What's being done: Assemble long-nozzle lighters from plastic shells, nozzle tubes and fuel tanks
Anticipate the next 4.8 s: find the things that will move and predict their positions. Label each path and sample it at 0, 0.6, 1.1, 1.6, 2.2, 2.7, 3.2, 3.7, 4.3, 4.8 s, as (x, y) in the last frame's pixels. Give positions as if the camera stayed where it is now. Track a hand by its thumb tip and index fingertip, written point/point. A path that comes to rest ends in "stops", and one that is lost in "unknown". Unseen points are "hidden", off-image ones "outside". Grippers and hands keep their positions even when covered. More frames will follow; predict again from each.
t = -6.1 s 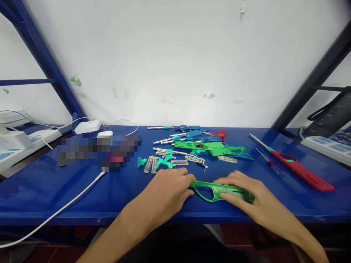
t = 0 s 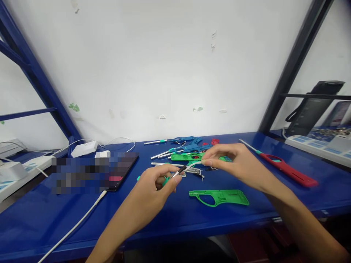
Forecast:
metal nozzle tube with teal collar and white wires: (166, 180) (179, 186) (174, 185) (173, 185) (171, 186) (171, 188) (172, 189) (172, 185) (172, 185) (173, 190)
left hand: (182, 175)/(181, 175) (193, 183)/(200, 178) (191, 184)/(195, 180) (191, 184)/(194, 182) (193, 184)/(195, 181) (194, 188)/(197, 184) (195, 191)/(197, 191) (191, 185)/(194, 182) (188, 180)/(192, 194) (191, 181)/(192, 205)
right hand: (203, 163)/(202, 163) (207, 179)/(205, 178) (203, 177)/(202, 180) (201, 178)/(200, 182) (208, 182)/(201, 179) (210, 182)/(200, 181) (212, 182)/(199, 184) (199, 181)/(194, 182) (200, 183)/(192, 176) (207, 183)/(196, 184)

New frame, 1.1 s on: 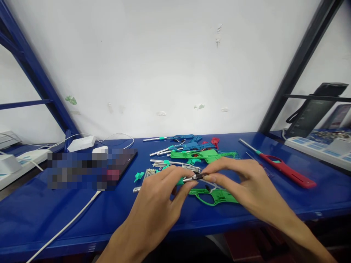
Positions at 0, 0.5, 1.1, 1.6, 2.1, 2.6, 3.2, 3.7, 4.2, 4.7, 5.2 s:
left hand: (191, 182)/(195, 178) (191, 182)/(195, 180) (193, 182)/(196, 179) (194, 186)/(197, 182) (195, 190)/(197, 190) (191, 183)/(194, 180) (188, 178)/(192, 192) (191, 179)/(191, 203) (192, 185)/(203, 183) (194, 185)/(205, 179) (194, 184)/(206, 179)
right hand: (204, 175)/(203, 179) (201, 176)/(201, 181) (209, 181)/(202, 177) (210, 181)/(201, 179) (213, 180)/(199, 183) (200, 180)/(194, 180) (200, 181)/(193, 174) (208, 181)/(196, 182) (201, 179)/(202, 181) (203, 177)/(202, 180) (205, 174)/(205, 183)

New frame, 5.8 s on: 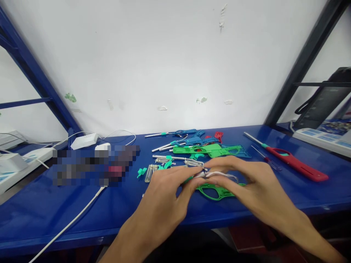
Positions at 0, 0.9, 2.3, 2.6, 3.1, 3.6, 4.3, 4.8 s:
green plastic lighter shell half: (222, 191) (222, 191) (216, 193) (221, 190) (223, 191) (220, 192) (215, 195) (215, 195)
metal nozzle tube with teal collar and white wires: (177, 184) (182, 179) (178, 188) (179, 187) (178, 189) (172, 191) (167, 189) (168, 189)
left hand: (202, 179)/(210, 172) (195, 177)/(200, 178) (191, 185)/(194, 189) (191, 186)/(196, 190) (189, 187)/(193, 193) (181, 188)/(186, 199) (177, 188)/(181, 200) (183, 188)/(185, 197)
right hand: (208, 177)/(202, 170) (217, 172)/(214, 172) (208, 187)/(196, 186) (214, 187)/(202, 181) (223, 189)/(217, 186) (219, 194)/(212, 184) (213, 196)/(208, 190) (212, 196)/(209, 191)

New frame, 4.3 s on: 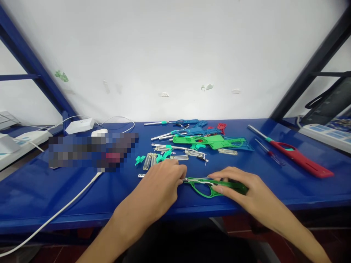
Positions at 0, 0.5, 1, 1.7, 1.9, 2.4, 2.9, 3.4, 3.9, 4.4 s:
left hand: (176, 177)/(179, 190) (181, 178)/(183, 186) (182, 177)/(194, 181) (184, 175)/(192, 182) (184, 178)/(190, 181) (180, 174)/(184, 186) (179, 174)/(184, 186) (179, 175)/(186, 184) (179, 174)/(184, 186) (176, 174)/(184, 186)
right hand: (212, 187)/(207, 181) (212, 187)/(208, 182) (213, 187)/(208, 182) (213, 186)/(209, 182) (213, 186)/(209, 181) (213, 187)/(209, 180) (208, 185)/(210, 180) (214, 180)/(216, 184) (215, 178)/(216, 183) (215, 176)/(213, 173)

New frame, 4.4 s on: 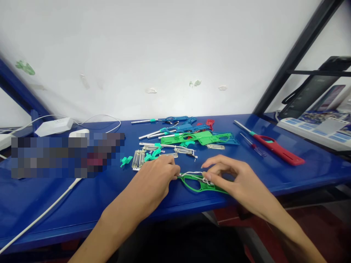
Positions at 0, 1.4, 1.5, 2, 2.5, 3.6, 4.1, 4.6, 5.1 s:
right hand: (204, 172)/(202, 169) (219, 192)/(208, 186) (220, 197)/(208, 186) (222, 198)/(208, 188) (215, 189)/(210, 189) (204, 180)/(204, 185) (211, 180)/(207, 187) (204, 171)/(208, 178) (204, 172)/(209, 180)

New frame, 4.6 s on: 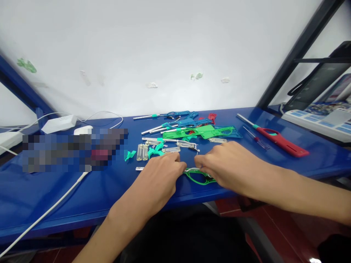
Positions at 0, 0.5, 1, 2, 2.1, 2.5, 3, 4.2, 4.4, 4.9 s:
green plastic lighter shell half: (209, 178) (208, 178) (212, 177) (215, 181) (215, 181) (215, 180) (213, 181) (221, 183) (221, 183) (218, 177)
left hand: (169, 170)/(178, 179) (171, 170)/(179, 179) (178, 170)/(183, 177) (190, 179)/(199, 179) (190, 178)/(200, 179) (193, 180)/(199, 183) (188, 179)/(199, 182) (201, 180)/(204, 182) (202, 179)/(204, 182) (191, 179)/(202, 180)
right hand: (206, 164)/(210, 170) (206, 165)/(212, 172) (215, 164)/(216, 172) (214, 166)/(215, 173) stops

